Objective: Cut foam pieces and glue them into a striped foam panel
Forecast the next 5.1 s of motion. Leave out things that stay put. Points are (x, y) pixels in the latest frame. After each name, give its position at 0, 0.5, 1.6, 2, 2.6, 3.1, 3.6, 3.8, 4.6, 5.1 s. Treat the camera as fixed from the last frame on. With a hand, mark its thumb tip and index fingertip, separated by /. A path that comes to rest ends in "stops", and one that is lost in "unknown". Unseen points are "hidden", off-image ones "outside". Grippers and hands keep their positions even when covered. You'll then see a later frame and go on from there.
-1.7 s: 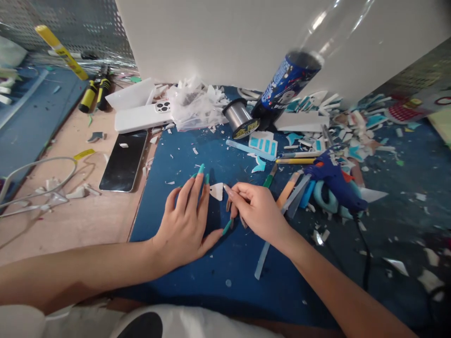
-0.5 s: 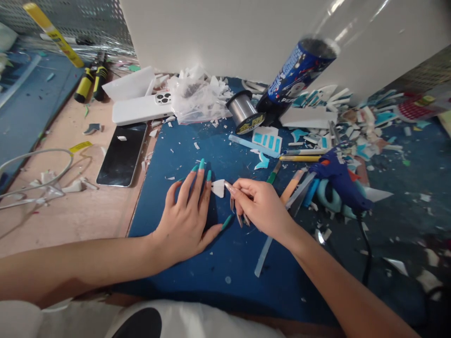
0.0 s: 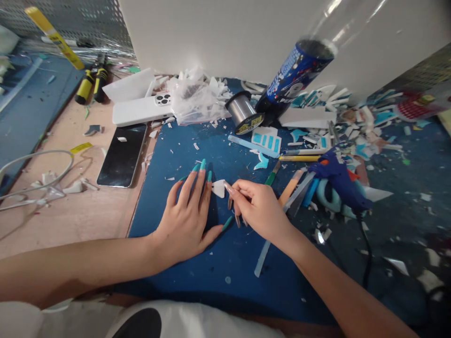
left hand: (222, 222)/(211, 183) (227, 226)/(218, 184) (230, 229)/(220, 184) (230, 227)/(221, 184) (231, 226)/(222, 184) (230, 220)/(223, 183) stops

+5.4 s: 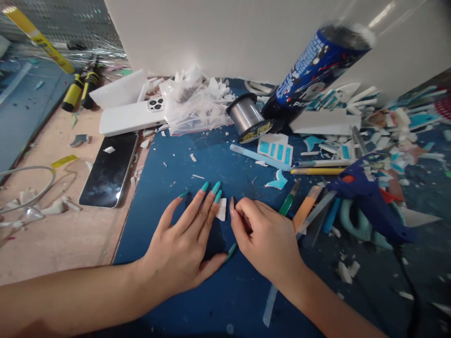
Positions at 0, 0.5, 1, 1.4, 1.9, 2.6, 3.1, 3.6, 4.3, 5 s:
small white triangular foam piece: (221, 210) (222, 210) (222, 210) (221, 210) (221, 210) (221, 209) (221, 215) (221, 218) (219, 220) (213, 216)
right hand: (237, 208)/(241, 224) (237, 207)/(241, 222) (237, 207)/(240, 222) (235, 207)/(241, 223) (236, 208)/(240, 224) (236, 207)/(241, 224) (237, 208)/(239, 220) (238, 208)/(240, 218) (240, 206)/(242, 208) (249, 205)/(252, 206)

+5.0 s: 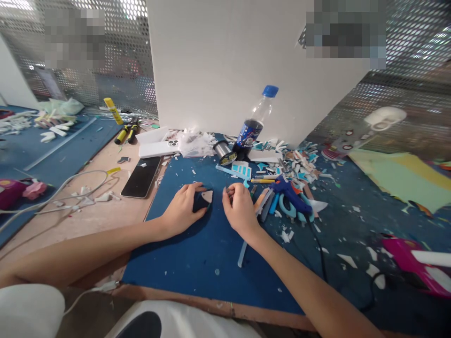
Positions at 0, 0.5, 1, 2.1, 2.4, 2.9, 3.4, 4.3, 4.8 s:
small white triangular foam piece: (207, 196) (205, 195) (204, 189) stops
blue and white striped foam panel: (241, 171) (241, 171) (241, 171) (253, 157) (229, 186) (209, 200) (210, 204) (196, 224) (198, 223)
green craft knife: (252, 192) (252, 192) (252, 192) (252, 192) (252, 192) hidden hidden (249, 204) (253, 192)
left hand: (204, 207)/(204, 187) (202, 204)/(202, 188) (199, 199)/(199, 184) (196, 193)/(195, 182) (201, 190)/(200, 178) (212, 199)/(205, 191) (214, 212)/(209, 186) (198, 237)/(201, 203) (193, 271)/(210, 225)
right hand: (226, 191)/(228, 192) (221, 202)/(223, 192) (248, 186)/(248, 182) (242, 161)/(255, 156) (221, 194)/(230, 178) (220, 195)/(225, 206) (218, 197)/(230, 209) (244, 209)/(250, 208) (248, 208)/(249, 211)

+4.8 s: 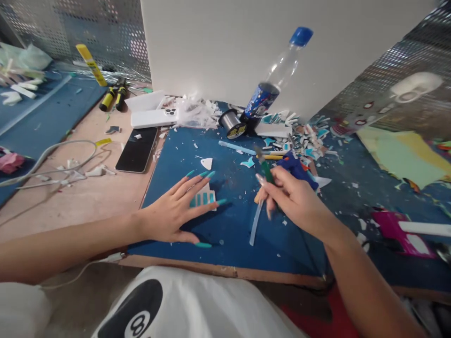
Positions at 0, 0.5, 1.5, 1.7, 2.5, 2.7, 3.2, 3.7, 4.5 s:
green craft knife: (265, 167) (235, 198) (231, 199) (231, 200) hidden hidden hidden hidden hidden
left hand: (201, 243)/(218, 201) (194, 238)/(218, 209) (194, 237)/(217, 212) (192, 237)/(216, 213) (193, 236)/(217, 214) (194, 236)/(217, 214) (193, 236)/(216, 215) (193, 235)/(215, 215) (190, 238)/(215, 219)
right hand: (261, 183)/(260, 186) (257, 200)/(230, 192) (257, 199)/(226, 193) (258, 199)/(226, 193) (256, 199)/(225, 192) (255, 198)/(225, 191) (253, 198)/(224, 193) (254, 198)/(225, 193) (256, 209)/(228, 204)

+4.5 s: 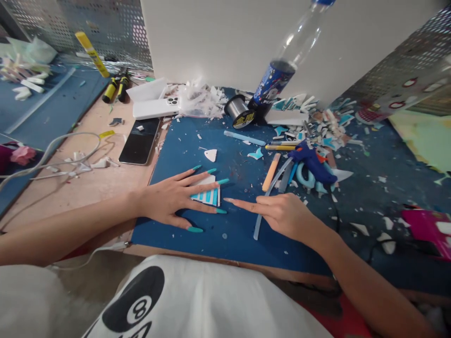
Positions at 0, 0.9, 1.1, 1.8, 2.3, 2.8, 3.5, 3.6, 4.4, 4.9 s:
blue and white striped foam panel: (207, 194) (207, 194) (207, 195) (206, 195) (212, 180) (220, 175) (223, 185) stops
green craft knife: hidden hidden hidden (268, 177) (267, 168) (250, 161) (242, 173) (241, 173) (278, 144) (242, 164)
narrow blue and white foam strip: hidden hidden hidden hidden hidden hidden hidden hidden (223, 182) (215, 172)
left hand: (193, 231)/(218, 213) (193, 231)/(218, 213) (193, 231)/(218, 213) (201, 216)/(220, 179) (212, 199)/(206, 147) (222, 193)/(206, 144) (223, 196)/(230, 178) (224, 203)/(227, 190) (221, 186)/(224, 181) (217, 174)/(214, 172)
right hand: (263, 203)/(232, 198) (264, 208)/(230, 203) (265, 209)/(231, 204) (263, 187)/(255, 172) (252, 180)/(250, 176) (236, 181)/(246, 185) (231, 195)/(240, 194) (230, 198)/(238, 195) (267, 152)/(268, 153) (254, 172)/(240, 162)

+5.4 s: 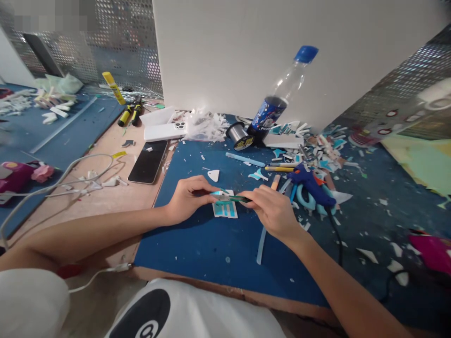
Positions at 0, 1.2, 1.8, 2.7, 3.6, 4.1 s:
green craft knife: (236, 199) (237, 199) (237, 199) (240, 191) (238, 199) (238, 199)
left hand: (220, 198)/(220, 192) (220, 198)/(213, 198) (220, 201)/(214, 199) (224, 205)/(220, 204) (222, 202)/(213, 201) (222, 201)/(214, 201)

